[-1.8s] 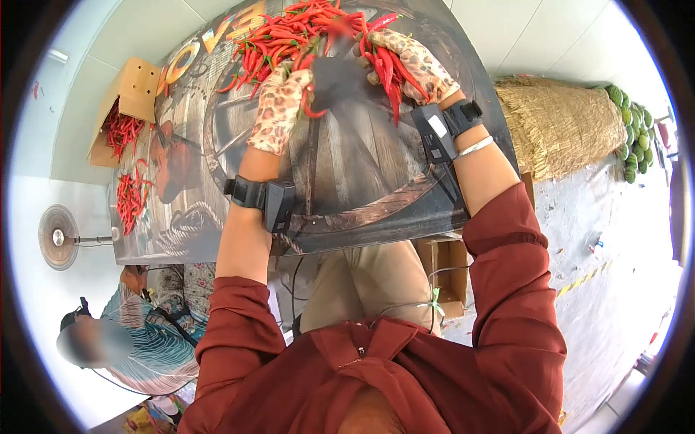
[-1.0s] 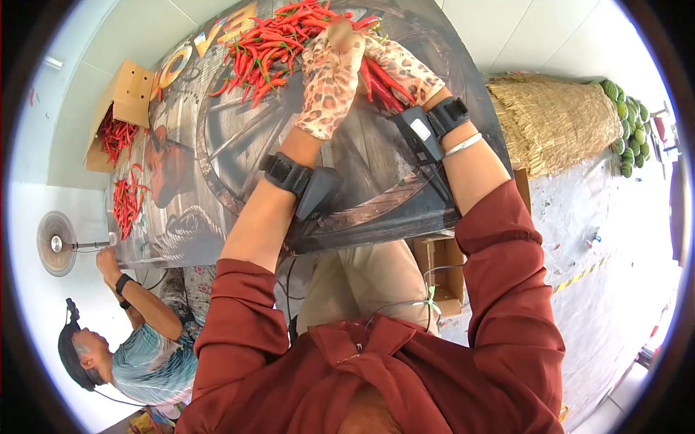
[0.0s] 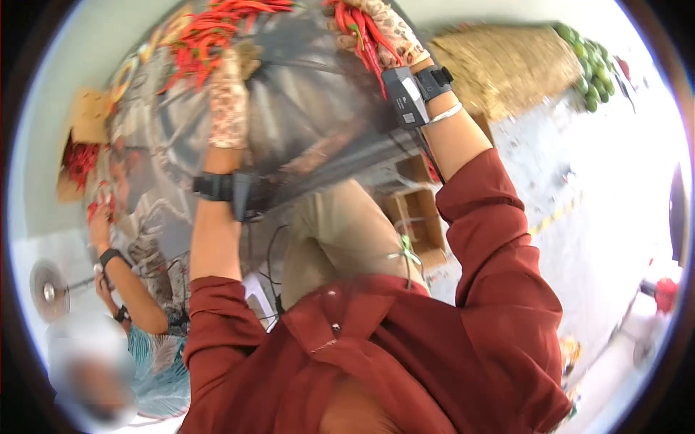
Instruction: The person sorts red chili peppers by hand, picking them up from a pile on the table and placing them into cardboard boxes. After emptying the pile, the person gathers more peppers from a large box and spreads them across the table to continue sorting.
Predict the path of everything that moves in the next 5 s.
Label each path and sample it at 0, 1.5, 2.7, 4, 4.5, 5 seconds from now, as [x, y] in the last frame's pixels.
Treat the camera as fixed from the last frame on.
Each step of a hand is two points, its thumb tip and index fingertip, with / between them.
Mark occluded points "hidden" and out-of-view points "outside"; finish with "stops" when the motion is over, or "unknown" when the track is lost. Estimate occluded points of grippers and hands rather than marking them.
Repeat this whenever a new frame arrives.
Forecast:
bunch of red chili peppers: [364, 35] [403, 171] stops
left hand: [228, 51]/[248, 45] [254, 69]/[261, 47] [254, 61]/[260, 50] [220, 71]/[203, 50] [232, 70]/[228, 63] [230, 71]/[223, 66]
right hand: outside/[333, 2] [484, 36]/[472, 32] [271, 1]/[269, 16] [269, 7]/[267, 19] stops

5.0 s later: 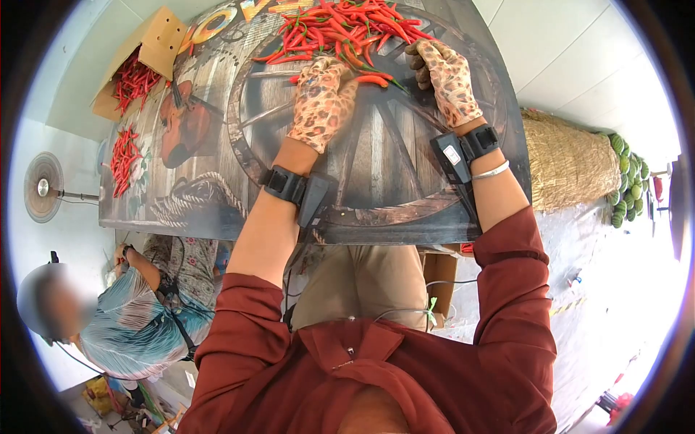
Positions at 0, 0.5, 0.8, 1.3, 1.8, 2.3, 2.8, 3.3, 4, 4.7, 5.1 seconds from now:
curved red chili pepper: hidden [372, 62] [383, 74] [361, 86] [378, 100] stops
left hand: [353, 83]/[347, 74] [357, 73]/[352, 66] [369, 82]/[364, 73] [362, 77]/[352, 55] [359, 84]/[356, 67] [359, 83]/[352, 76] [348, 79]/[343, 67] [360, 83]/[356, 61] [363, 84]/[358, 65] stops
right hand: [422, 45]/[410, 52] [420, 47]/[407, 52] [399, 61]/[386, 59] [386, 74]/[374, 67] [389, 69]/[376, 64] stops

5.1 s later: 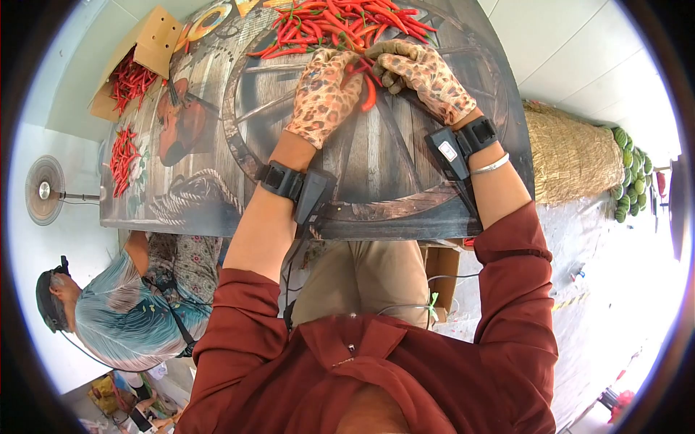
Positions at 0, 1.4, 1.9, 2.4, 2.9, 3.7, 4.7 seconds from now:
left hand: [357, 78]/[355, 58] [359, 79]/[354, 58] [360, 79]/[354, 58] [360, 79]/[355, 58] [360, 79]/[354, 57] [359, 80]/[357, 62] [359, 64]/[365, 45]
right hand: [385, 60]/[370, 56] [383, 61]/[369, 57] [382, 62]/[369, 57] [382, 62]/[368, 59] [381, 62]/[367, 57] [382, 63]/[370, 58] [423, 36]/[403, 31]

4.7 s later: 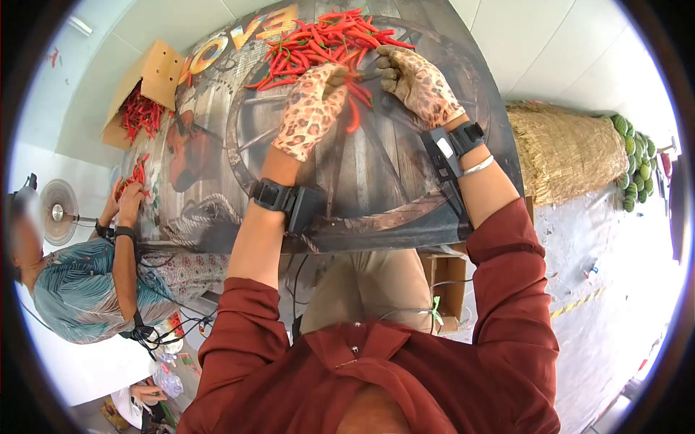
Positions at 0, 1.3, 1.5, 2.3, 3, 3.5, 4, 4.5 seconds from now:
curved red chili pepper: [354, 114] [326, 152] [339, 128] [381, 105] [403, 97] hidden hidden hidden
left hand: [341, 89]/[345, 71] [338, 116]/[331, 100] [339, 91]/[334, 86] [368, 72]/[364, 71] [317, 102]/[316, 92] [287, 74]/[281, 65] [315, 82]/[300, 58] [327, 114]/[328, 80]
right hand: [397, 55]/[379, 52] [395, 55]/[376, 54] [391, 57]/[373, 55] [374, 94]/[369, 71] [383, 67]/[370, 63] stops

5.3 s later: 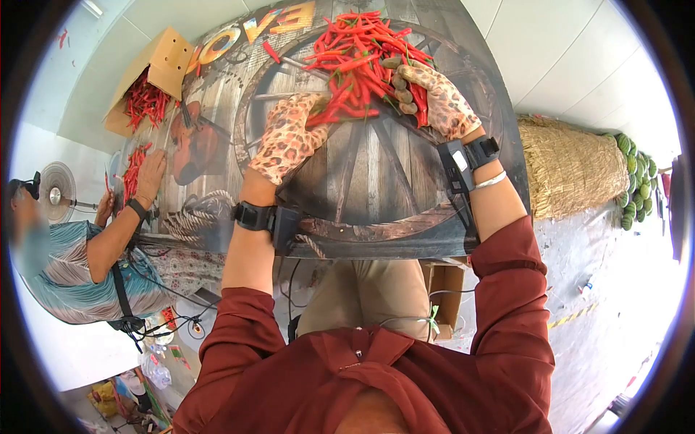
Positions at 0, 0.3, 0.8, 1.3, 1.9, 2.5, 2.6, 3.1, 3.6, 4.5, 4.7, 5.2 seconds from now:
handful of red chili peppers with green stems: hidden hidden hidden [247, 82] [266, 94] [260, 77] [264, 75] [264, 78] [279, 80] [285, 87] [287, 90] [288, 72]
left hand: [327, 126]/[324, 98] [314, 128]/[312, 100] [304, 118]/[299, 95] [240, 99]/[234, 79] [270, 100]/[276, 90] [258, 87]/[258, 66] [260, 87]/[260, 68] [265, 82]/[258, 79] [289, 90]/[265, 79] [298, 95]/[282, 86] [297, 97]/[283, 89] [291, 83]/[275, 69]

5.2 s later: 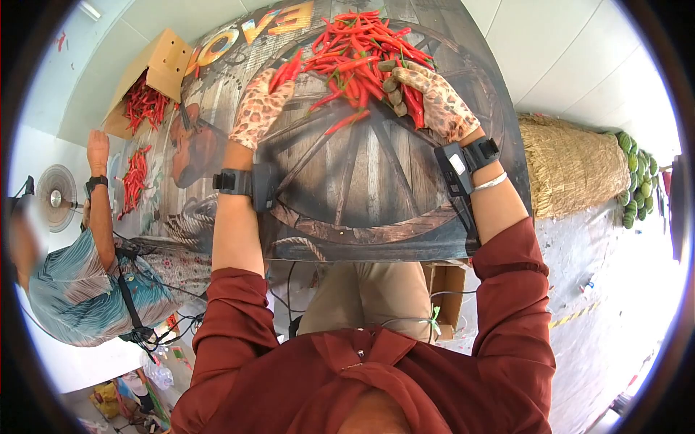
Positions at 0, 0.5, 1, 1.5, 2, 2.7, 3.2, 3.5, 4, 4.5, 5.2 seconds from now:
handful of red chili peppers with green stems: [286, 74] [320, 91] [357, 105] [319, 93] [281, 85] [304, 74] [319, 63] [324, 62] [301, 63] [355, 67] [397, 77]
left hand: [289, 85]/[273, 71] [330, 104]/[325, 90] [361, 122]/[345, 97] [319, 109]/[310, 89] [288, 98]/[278, 76] [304, 84]/[295, 67] [328, 77]/[313, 54] [325, 76]/[318, 50] [314, 79]/[301, 76] [374, 87]/[370, 73] [396, 110]/[379, 72]
right hand: [402, 71]/[384, 70] [402, 72]/[384, 70] [403, 71]/[385, 69] [403, 71]/[384, 69] [403, 73]/[387, 69] [405, 73]/[386, 69] [404, 72]/[388, 69] [400, 75]/[386, 71] [400, 76]/[385, 72] [387, 80]/[375, 74] [387, 75]/[382, 62]

